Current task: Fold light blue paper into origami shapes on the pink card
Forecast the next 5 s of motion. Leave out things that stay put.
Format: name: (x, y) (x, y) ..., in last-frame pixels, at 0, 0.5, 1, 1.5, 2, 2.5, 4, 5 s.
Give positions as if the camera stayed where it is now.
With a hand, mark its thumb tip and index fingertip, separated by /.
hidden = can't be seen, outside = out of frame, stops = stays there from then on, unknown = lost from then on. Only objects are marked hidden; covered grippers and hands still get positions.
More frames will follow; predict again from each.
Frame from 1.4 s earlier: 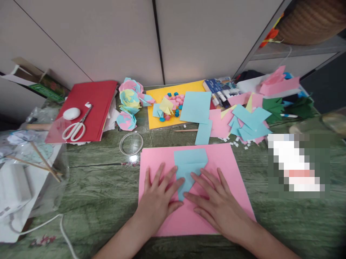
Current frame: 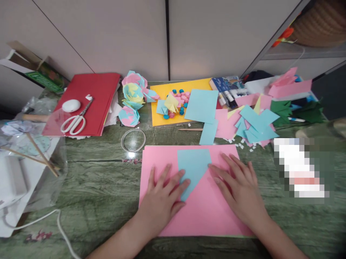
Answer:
left hand: (183, 201)/(191, 182) (183, 201)/(190, 181) (183, 202)/(190, 181) (179, 220)/(187, 203) (180, 228)/(186, 214) (183, 216)/(190, 200) (186, 222)/(190, 202) (188, 226)/(186, 218)
right hand: (219, 178)/(213, 165) (206, 202)/(197, 185) (218, 179)/(212, 165) (216, 177)/(211, 165) (215, 177)/(210, 165) (216, 178)/(212, 165) (220, 161)/(226, 155) unknown

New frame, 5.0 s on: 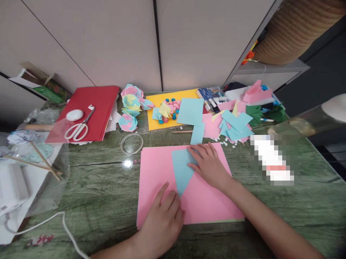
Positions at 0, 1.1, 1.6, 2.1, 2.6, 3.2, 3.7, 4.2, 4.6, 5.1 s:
folded light blue paper: (184, 167) (185, 166) (185, 166) (183, 167) (185, 164) (207, 160) (196, 183) (196, 189) (198, 188) (200, 192)
left hand: (183, 214)/(181, 208) (179, 212)/(181, 203) (180, 211)/(181, 206) (182, 211)/(179, 214) (182, 211)/(182, 207) (194, 225)/(198, 202) (182, 201)/(185, 191) (185, 186)/(185, 167) (186, 189)/(184, 167) unknown

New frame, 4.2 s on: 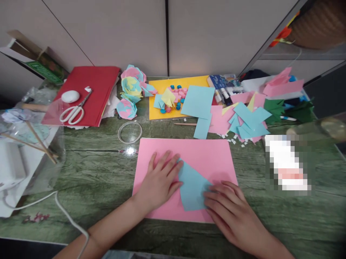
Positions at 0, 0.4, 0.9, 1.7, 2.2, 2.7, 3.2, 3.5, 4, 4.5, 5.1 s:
folded light blue paper: (194, 189) (196, 187) (198, 191) (193, 181) (194, 177) stops
right hand: (212, 209)/(204, 204) (215, 207)/(201, 201) (209, 217)/(197, 212) (203, 211)/(195, 195) (189, 211)/(187, 188) (186, 211)/(186, 185) (186, 212)/(185, 186) unknown

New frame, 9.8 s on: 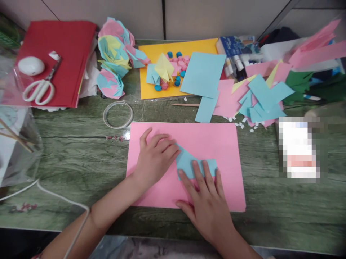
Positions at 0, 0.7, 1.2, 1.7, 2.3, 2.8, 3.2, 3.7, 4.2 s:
left hand: (179, 151)/(179, 149) (184, 156)/(179, 148) (184, 156)/(179, 148) (183, 155)/(178, 150) (183, 160)/(188, 155) (173, 163)/(186, 153) (181, 166)/(187, 154) (176, 167)/(190, 161) (181, 174)/(189, 163)

